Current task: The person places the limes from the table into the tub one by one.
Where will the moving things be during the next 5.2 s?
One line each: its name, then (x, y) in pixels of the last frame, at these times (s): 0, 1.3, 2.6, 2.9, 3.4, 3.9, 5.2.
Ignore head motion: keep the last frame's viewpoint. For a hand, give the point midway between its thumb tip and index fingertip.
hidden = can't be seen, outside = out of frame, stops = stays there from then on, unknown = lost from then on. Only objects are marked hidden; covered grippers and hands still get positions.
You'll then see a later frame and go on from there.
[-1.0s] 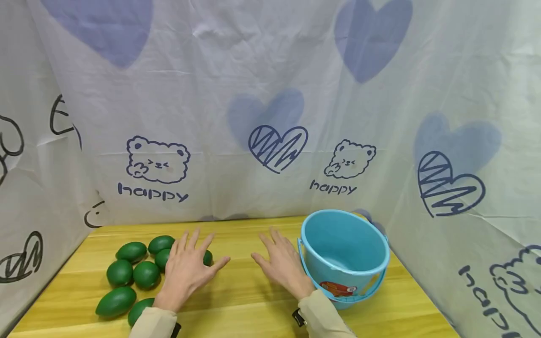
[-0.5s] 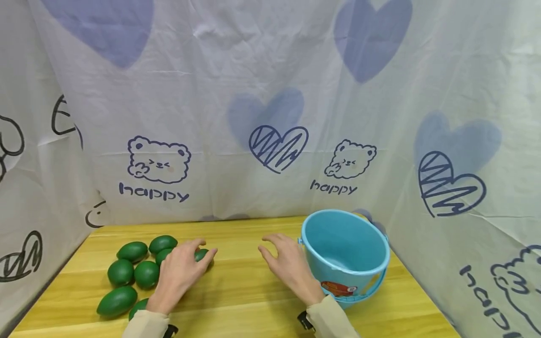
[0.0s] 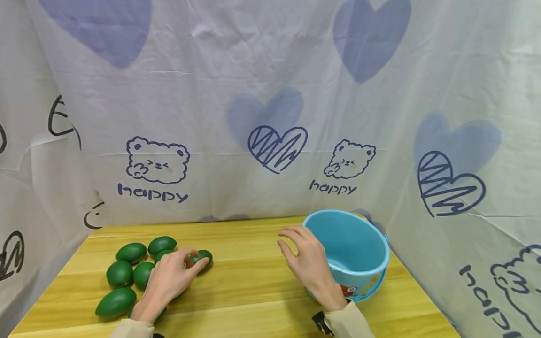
green lime: (143, 312) (143, 312) (155, 306) (157, 291) (171, 269) (196, 258) (266, 238)
left hand: (207, 254) (175, 292) (169, 301) (171, 284) (186, 259) (207, 248) (271, 229)
right hand: (276, 235) (335, 253) (356, 267) (356, 267) stops

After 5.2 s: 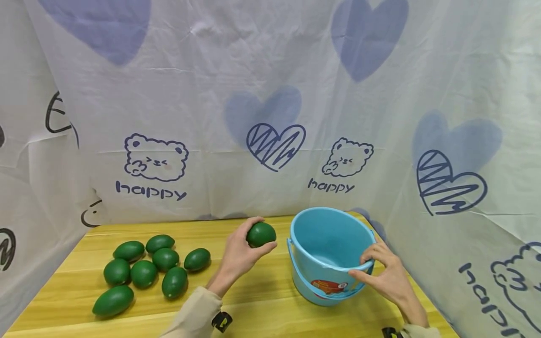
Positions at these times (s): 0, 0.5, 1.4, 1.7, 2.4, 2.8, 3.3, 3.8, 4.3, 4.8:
green lime: (261, 235) (284, 216) (304, 219) (327, 252) stops
left hand: (269, 227) (289, 219) (307, 224) (307, 227) (307, 232) (300, 233) (281, 238) (258, 241) (239, 245) (219, 247)

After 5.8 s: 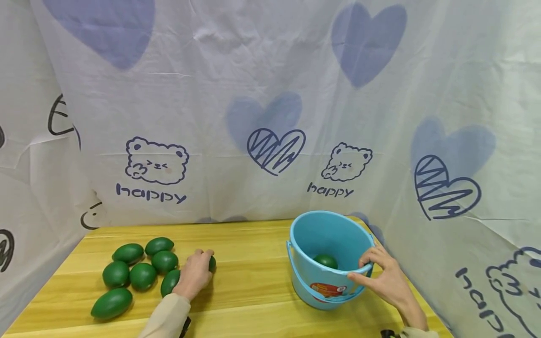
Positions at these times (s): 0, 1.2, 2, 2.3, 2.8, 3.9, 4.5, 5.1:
green lime: (209, 264) (225, 251) (250, 239) (266, 235) (275, 230) (303, 235) (305, 236) (317, 258)
left hand: (212, 258) (234, 249) (259, 235) (272, 230) (282, 225) (305, 230) (306, 229) (307, 237)

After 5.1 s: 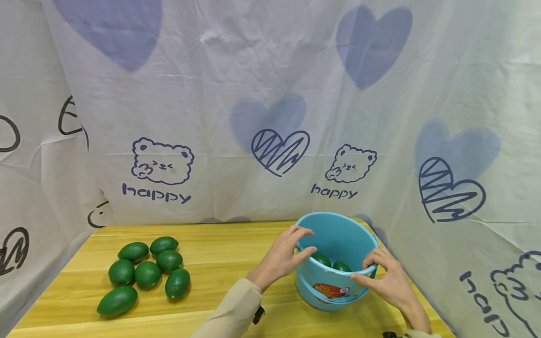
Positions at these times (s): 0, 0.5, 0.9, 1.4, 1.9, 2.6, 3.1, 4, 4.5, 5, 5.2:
green lime: (178, 284) (178, 284) (178, 284) (178, 284) (178, 284) (181, 280) (183, 278) (192, 275) (204, 259) (227, 245) (238, 242)
left hand: (311, 238) (302, 239) (292, 237) (272, 237) (246, 239) (204, 264) (193, 270) (201, 270) (215, 256) (237, 240) (247, 236)

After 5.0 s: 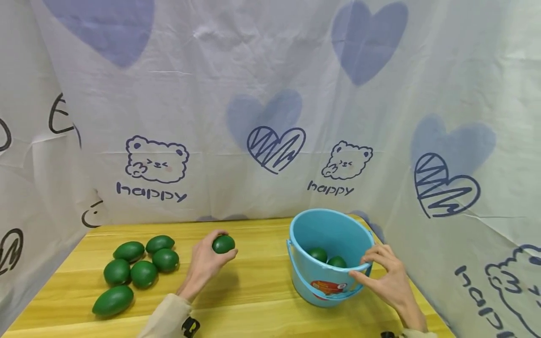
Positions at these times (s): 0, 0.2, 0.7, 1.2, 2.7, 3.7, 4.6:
green lime: (223, 244) (234, 241) (252, 239) (266, 234) (304, 238) (329, 251) (329, 251)
left hand: (234, 239) (244, 234) (260, 233) (274, 229) (306, 231) (306, 237) (274, 234)

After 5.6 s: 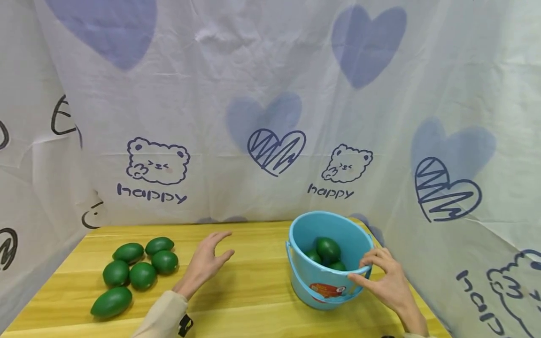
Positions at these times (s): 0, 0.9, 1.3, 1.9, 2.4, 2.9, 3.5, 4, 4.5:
green lime: (165, 262) (165, 262) (169, 261) (174, 260) (179, 261) (187, 263) (201, 258) (219, 249) (244, 238)
left hand: (233, 238) (191, 249) (179, 255) (182, 255) (187, 255) (193, 263) (208, 256) (231, 246) (253, 234)

